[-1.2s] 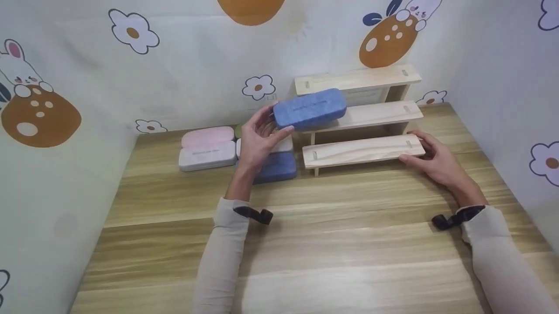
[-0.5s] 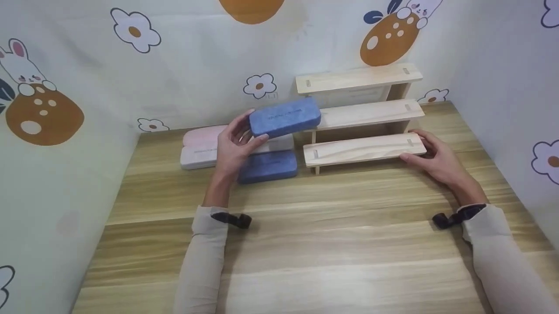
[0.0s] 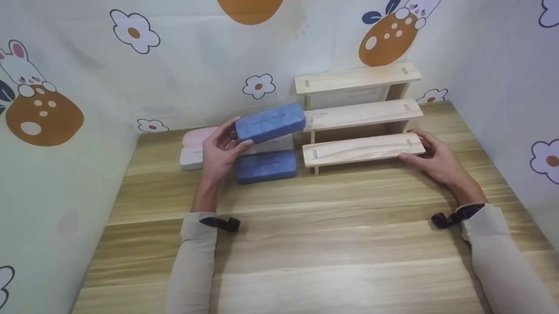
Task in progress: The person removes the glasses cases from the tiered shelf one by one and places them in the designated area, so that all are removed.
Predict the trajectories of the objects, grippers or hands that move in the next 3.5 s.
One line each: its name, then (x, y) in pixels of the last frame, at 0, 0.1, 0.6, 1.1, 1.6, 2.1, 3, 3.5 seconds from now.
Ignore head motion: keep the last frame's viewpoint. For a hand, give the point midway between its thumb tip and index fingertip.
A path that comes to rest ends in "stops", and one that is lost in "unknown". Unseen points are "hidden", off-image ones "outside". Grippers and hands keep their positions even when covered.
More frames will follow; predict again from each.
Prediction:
blue glasses case: (271, 123) (268, 126) (255, 136) (245, 146) (230, 155) (219, 162) (203, 174) (206, 175)
left hand: (242, 132) (240, 134) (227, 145) (217, 154) (203, 163) (191, 168) (174, 178) (179, 181)

